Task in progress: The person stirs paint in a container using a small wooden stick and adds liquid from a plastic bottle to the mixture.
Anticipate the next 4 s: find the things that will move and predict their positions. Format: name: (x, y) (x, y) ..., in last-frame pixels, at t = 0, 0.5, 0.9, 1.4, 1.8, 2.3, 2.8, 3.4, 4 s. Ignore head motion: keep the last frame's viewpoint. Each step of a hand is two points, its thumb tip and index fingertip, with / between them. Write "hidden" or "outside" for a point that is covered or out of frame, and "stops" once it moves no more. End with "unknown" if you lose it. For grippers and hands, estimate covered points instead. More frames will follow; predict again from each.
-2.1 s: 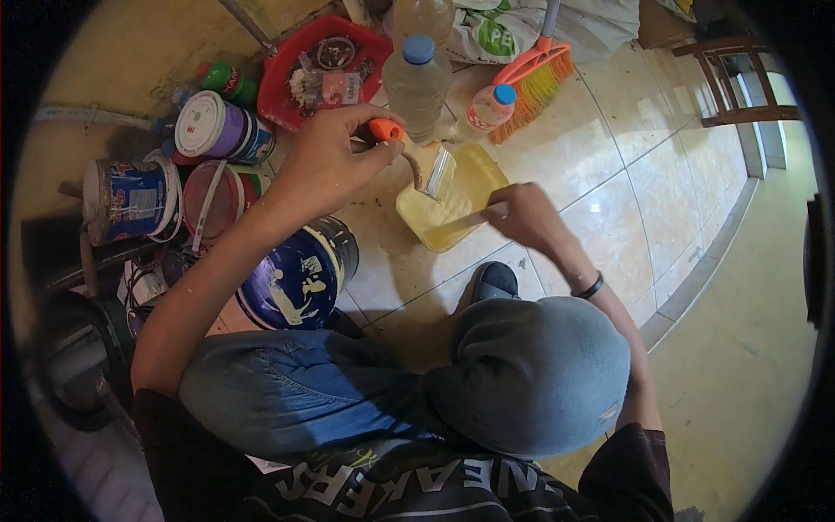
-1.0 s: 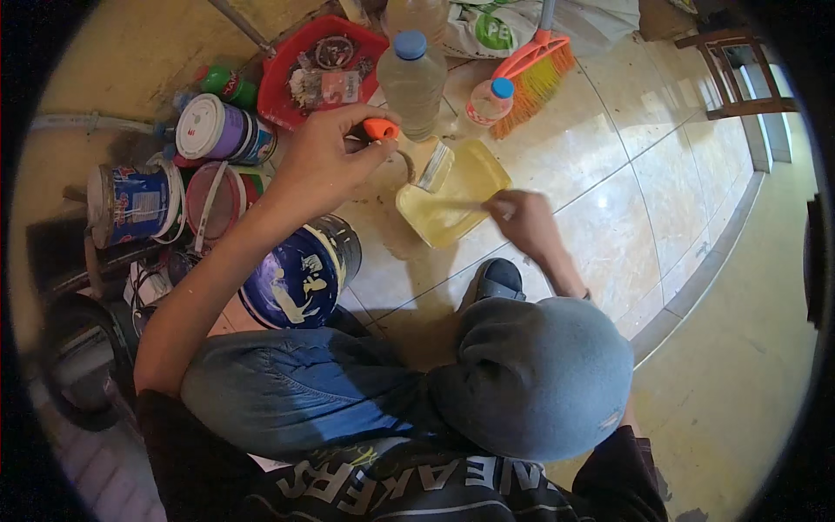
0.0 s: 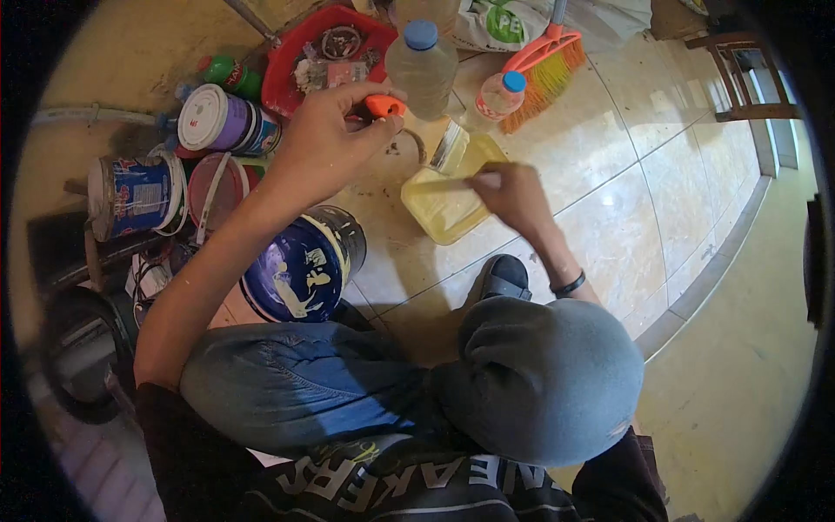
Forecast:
flat wooden stirring stick: (457, 184) (457, 182) (468, 167) (448, 186) (464, 170) (454, 192) (461, 214) (512, 196) (469, 213)
left hand: (392, 124)/(394, 105) (381, 108)/(386, 90) (381, 107)/(386, 86) (381, 111)/(386, 93) (385, 109)/(389, 91) (384, 112)/(389, 95) (379, 113)/(383, 94) (386, 115)/(391, 97) (385, 117)/(392, 98)
right hand: (473, 179)/(479, 175) (474, 171)/(485, 168) (484, 162)/(494, 159) (467, 176)/(474, 168) (473, 167)/(483, 163) (475, 183)/(482, 179) (492, 223)/(494, 218) (509, 208)/(508, 203) (489, 218)/(492, 215)

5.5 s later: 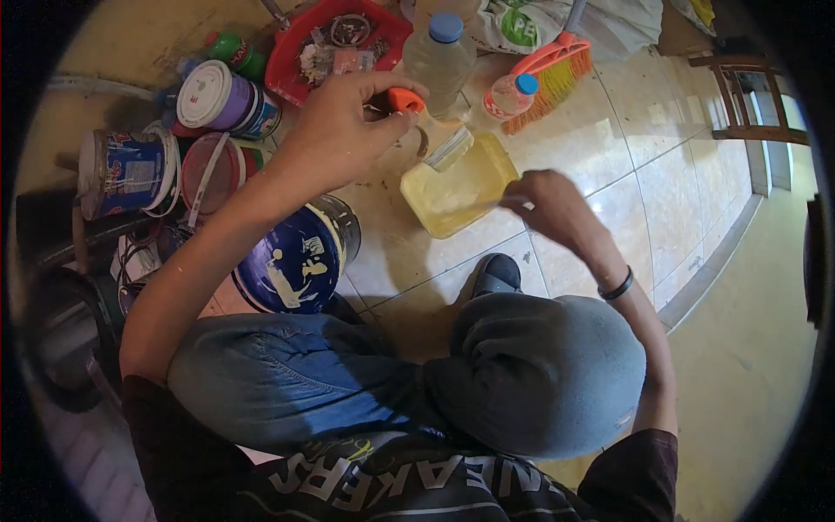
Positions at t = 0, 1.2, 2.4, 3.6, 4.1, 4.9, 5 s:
paintbrush with orange-tipped handle: (432, 129) (421, 146) (434, 199) (433, 153) (426, 120) stops
flat wooden stirring stick: (483, 206) (466, 202) (514, 210) (492, 203) (480, 195) (498, 187) (504, 190)
left hand: (407, 118)/(421, 92) (418, 143)/(416, 123) (396, 237)/(420, 214) (394, 150)/(405, 126) (399, 115)/(395, 88) (389, 103)/(388, 88) (386, 103)/(386, 87)
right hand: (508, 205)/(513, 202) (492, 202)/(491, 197) (520, 228)/(520, 219) (498, 225)/(499, 205) (504, 211)/(499, 200) (524, 225)/(523, 184) (525, 189)/(543, 149)

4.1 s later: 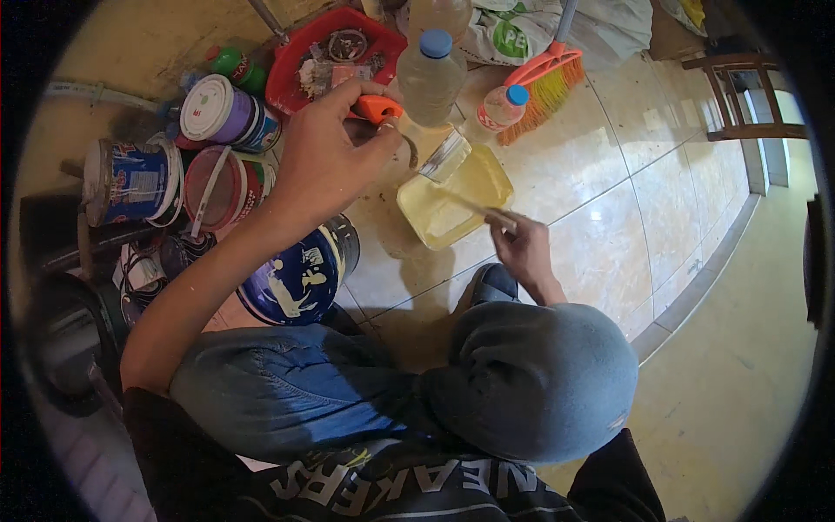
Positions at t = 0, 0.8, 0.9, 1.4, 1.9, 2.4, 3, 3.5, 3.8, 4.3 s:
paintbrush with orange-tipped handle: (419, 134) (411, 134) (413, 133) (404, 137) (410, 142) (424, 155) (396, 134) hidden hidden hidden
flat wooden stirring stick: (475, 206) (492, 199) stops
small blue bottle cap: (518, 95) (518, 95) (518, 95) (518, 96) (516, 102) (526, 112) (490, 85) (498, 95) (515, 108) (512, 101)
left hand: (393, 130)/(390, 104) (384, 118)/(383, 104) (381, 119)/(381, 102) (378, 124)/(377, 107) (382, 125)/(381, 110) (376, 134)/(376, 113) (366, 105)/(366, 102) (407, 125)/(403, 112) (418, 118)/(418, 108) (414, 116)/(413, 107)
right hand: (498, 221)/(494, 211) (519, 234)/(517, 194) (519, 199)/(536, 159) (508, 100)/(529, 95) (510, 106)/(528, 102) (501, 114)/(514, 98) (479, 98)/(498, 87) (491, 105)/(503, 85) (510, 111)/(512, 93) (509, 103)/(511, 93)

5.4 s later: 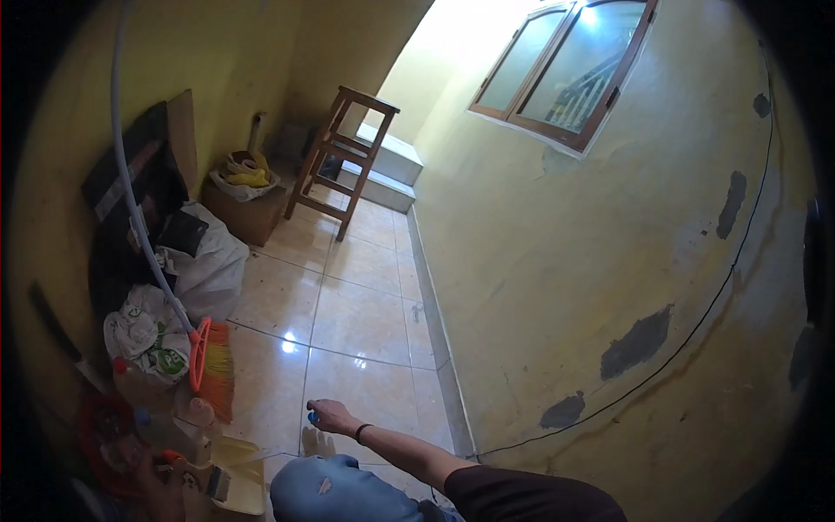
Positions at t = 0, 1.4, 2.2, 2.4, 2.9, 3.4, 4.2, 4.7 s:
paintbrush with orange-tipped handle: (200, 475) hidden (197, 473) (197, 467) (198, 466) (202, 473) (184, 466) (172, 464)
small clear bottle with red label: (198, 418) (198, 418) (198, 418) (198, 418) (198, 418) (198, 418) (196, 410) (234, 447)
left hand: (176, 463)/(164, 456) (181, 454)/(169, 447) (191, 466)/(179, 459) (192, 465)/(179, 459) (194, 465)/(178, 458) (192, 476)/(176, 466) (174, 468)/(160, 463) (170, 459)/(151, 452)
right hand: (313, 417)/(313, 409) (335, 387)/(336, 383) (327, 419)/(329, 414) (323, 424)/(326, 419) (329, 416)/(328, 412) (316, 425)/(312, 418) (198, 424)/(198, 394) (267, 449)/(251, 421)

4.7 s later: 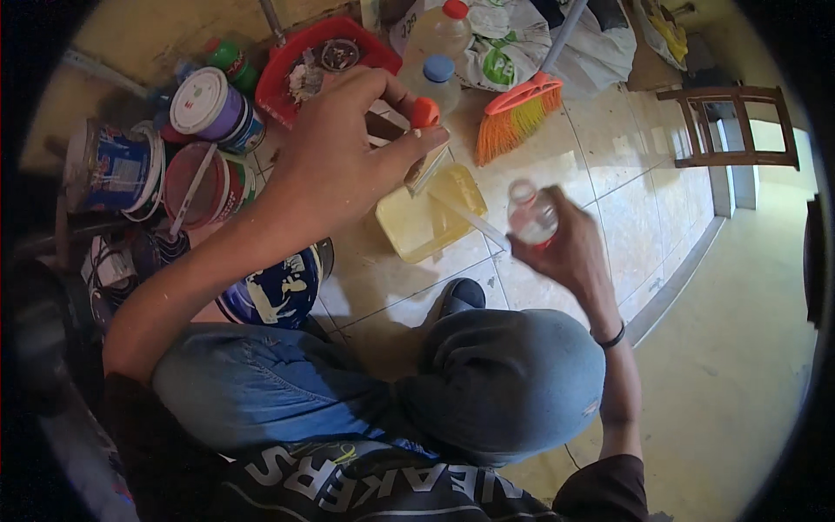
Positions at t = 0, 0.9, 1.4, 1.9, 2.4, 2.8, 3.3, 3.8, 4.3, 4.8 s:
paintbrush with orange-tipped handle: (424, 144) (423, 154) (425, 155) (426, 154) (420, 158) (396, 163) (397, 176) (400, 175) (381, 185) (425, 211)
small clear bottle with red label: (531, 218) (479, 259) (480, 258) (482, 257) (492, 254) (564, 126) (485, 119) stops
small blue bottle cap: hidden hidden hidden hidden hidden (540, 246) (540, 246) (536, 240) (521, 105) (516, 108)
left hand: (433, 137)/(408, 104) (437, 142)/(408, 111) (441, 143)/(410, 109) (441, 145)/(409, 110) (432, 144)/(406, 115) (387, 146)/(374, 137) (382, 150)/(370, 147) (385, 153)/(375, 146) (345, 151)/(345, 146) (366, 232)/(385, 217)
right hand: (517, 239)/(538, 202) (488, 277)/(504, 248) (488, 277)/(506, 249) (488, 278)/(507, 247) (489, 276)/(512, 239) (518, 132)/(548, 102) (483, 142)/(505, 116) (530, 241)/(536, 229) (511, 113)/(511, 94) (497, 110)/(501, 99)

